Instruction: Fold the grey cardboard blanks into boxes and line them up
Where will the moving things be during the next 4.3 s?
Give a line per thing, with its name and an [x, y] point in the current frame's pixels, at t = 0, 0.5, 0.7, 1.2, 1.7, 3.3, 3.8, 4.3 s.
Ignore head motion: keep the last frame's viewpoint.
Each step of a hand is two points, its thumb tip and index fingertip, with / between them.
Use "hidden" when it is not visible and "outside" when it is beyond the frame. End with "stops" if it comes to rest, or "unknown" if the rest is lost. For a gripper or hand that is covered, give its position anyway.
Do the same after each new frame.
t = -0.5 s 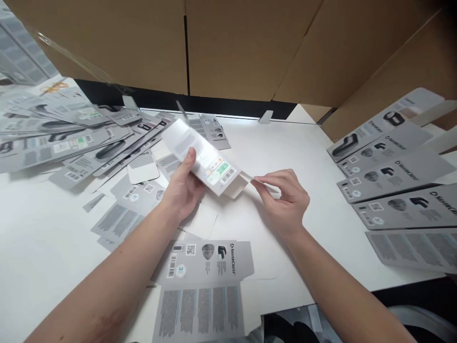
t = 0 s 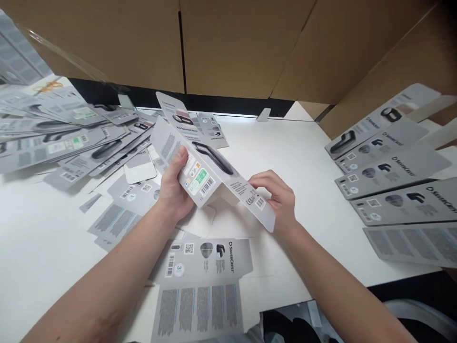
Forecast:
grey SilverCrest cardboard box: [200, 167] [203, 167] [206, 167] [213, 171] [214, 174] [221, 178] [221, 179] [229, 170]
left hand: [185, 143]/[193, 142] [186, 143]/[196, 145] [193, 148]/[203, 152] [196, 150]/[207, 159] [199, 152]/[211, 159] [209, 163]/[227, 167] [212, 164]/[228, 170] [221, 184]/[227, 167]
right hand: [246, 190]/[242, 187] [243, 192]/[241, 194] [242, 193]/[240, 196] [241, 201]/[239, 201] [239, 203]/[241, 208] [231, 215]/[246, 221] [236, 206]/[250, 219] [244, 195]/[235, 201]

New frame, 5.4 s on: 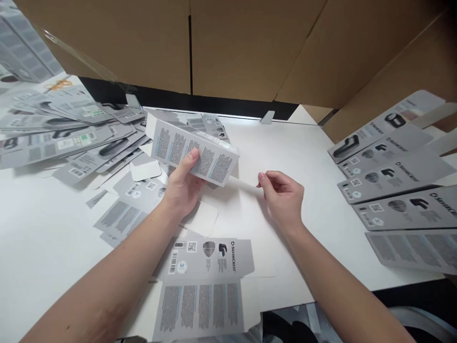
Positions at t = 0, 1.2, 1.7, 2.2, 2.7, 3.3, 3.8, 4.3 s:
grey SilverCrest cardboard box: [194, 152] [199, 155] [196, 155] [200, 157] [200, 155] [202, 156] [217, 165] [218, 166]
left hand: [197, 146]/[200, 145] [200, 150]/[207, 150] [193, 142]/[203, 145] [196, 145]/[205, 148] [195, 144]/[203, 146] [197, 140]/[209, 149] [226, 162]/[225, 160] [229, 164]/[226, 156]
right hand: [258, 175]/[260, 182] [258, 178]/[266, 191] [260, 183]/[259, 195] [257, 181]/[262, 208] [253, 182]/[256, 206] [237, 201]/[256, 164] [237, 199]/[254, 170] [237, 198]/[257, 170]

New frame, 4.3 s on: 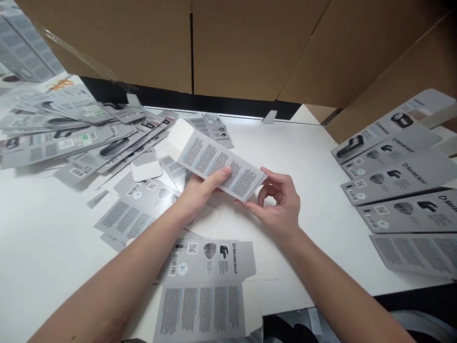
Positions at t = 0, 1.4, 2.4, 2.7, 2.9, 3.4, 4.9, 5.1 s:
right hand: [239, 199]/[259, 171] [243, 200]/[257, 171] [242, 199]/[257, 171] [260, 189]/[255, 177] [261, 189]/[256, 178] [262, 188]/[256, 179] [258, 189]/[256, 179] [256, 190]/[256, 178]

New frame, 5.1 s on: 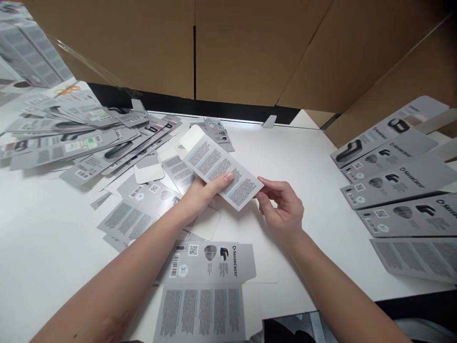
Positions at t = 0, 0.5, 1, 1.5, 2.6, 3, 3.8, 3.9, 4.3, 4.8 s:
grey SilverCrest cardboard box: [222, 171] [221, 171] [222, 170] [219, 168] [219, 168] [218, 166] [238, 170] [253, 174] [258, 177] [263, 178]
left hand: [234, 172]/[230, 162] [230, 170]/[231, 166] [237, 173]/[231, 160] [225, 163]/[229, 164] [222, 162]/[226, 164] [221, 159]/[227, 164] [245, 201]/[227, 171] [244, 207]/[234, 174] [240, 215]/[240, 176] [237, 211]/[239, 177]
right hand: [256, 192]/[256, 182] [254, 193]/[254, 180] [253, 195]/[255, 180] [246, 196]/[251, 178] [231, 207]/[256, 178] [237, 203]/[258, 180] [241, 205]/[265, 175] [239, 205]/[265, 176] [235, 204]/[252, 178] [238, 199]/[254, 179]

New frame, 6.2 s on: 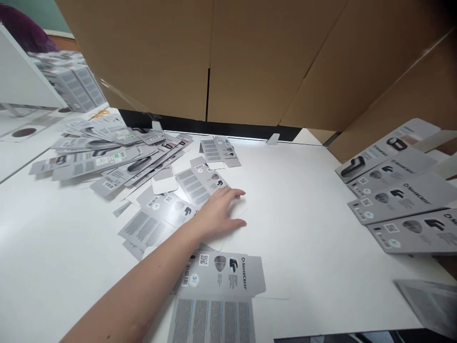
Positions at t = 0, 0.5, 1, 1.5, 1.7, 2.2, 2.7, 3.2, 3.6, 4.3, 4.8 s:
flat grey cardboard blank: [201, 181] [201, 181] [201, 181] [208, 181] [210, 182] [213, 183] [226, 176] [208, 151] [208, 168] [212, 175] [212, 174]
left hand: [246, 224]/[246, 196] [244, 222]/[245, 198] [238, 201]/[240, 185] [212, 189]/[198, 160] [212, 190]/[200, 162] [207, 180]/[194, 163] [202, 182]/[203, 163] [192, 160]/[191, 168] [183, 156]/[221, 155] [183, 158]/[210, 155] [195, 161]/[218, 161]

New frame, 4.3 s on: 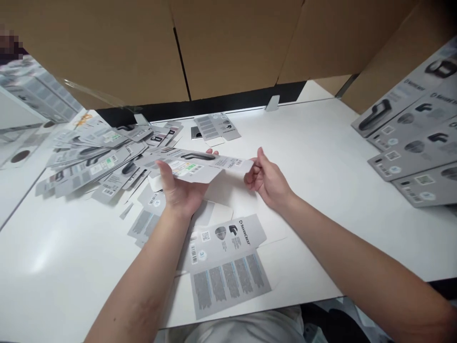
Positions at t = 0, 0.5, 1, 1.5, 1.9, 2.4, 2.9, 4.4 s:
flat grey cardboard blank: [196, 165] [194, 164] [195, 163] [186, 146] [190, 145] [216, 157] [218, 163] [215, 169]
left hand: [158, 153]/[197, 140] [171, 154]/[205, 146] [198, 160]/[219, 156] [198, 158]/[197, 145] [208, 152]/[196, 148] [231, 172]/[219, 160] [227, 163]/[222, 159] [215, 155]/[212, 154]
right hand: [254, 145]/[241, 166] [225, 197]/[218, 179] [217, 206]/[215, 185] [221, 192]/[220, 181] [262, 145]/[266, 166] [236, 164]/[241, 161] [225, 183]/[229, 174] [225, 185]/[225, 179]

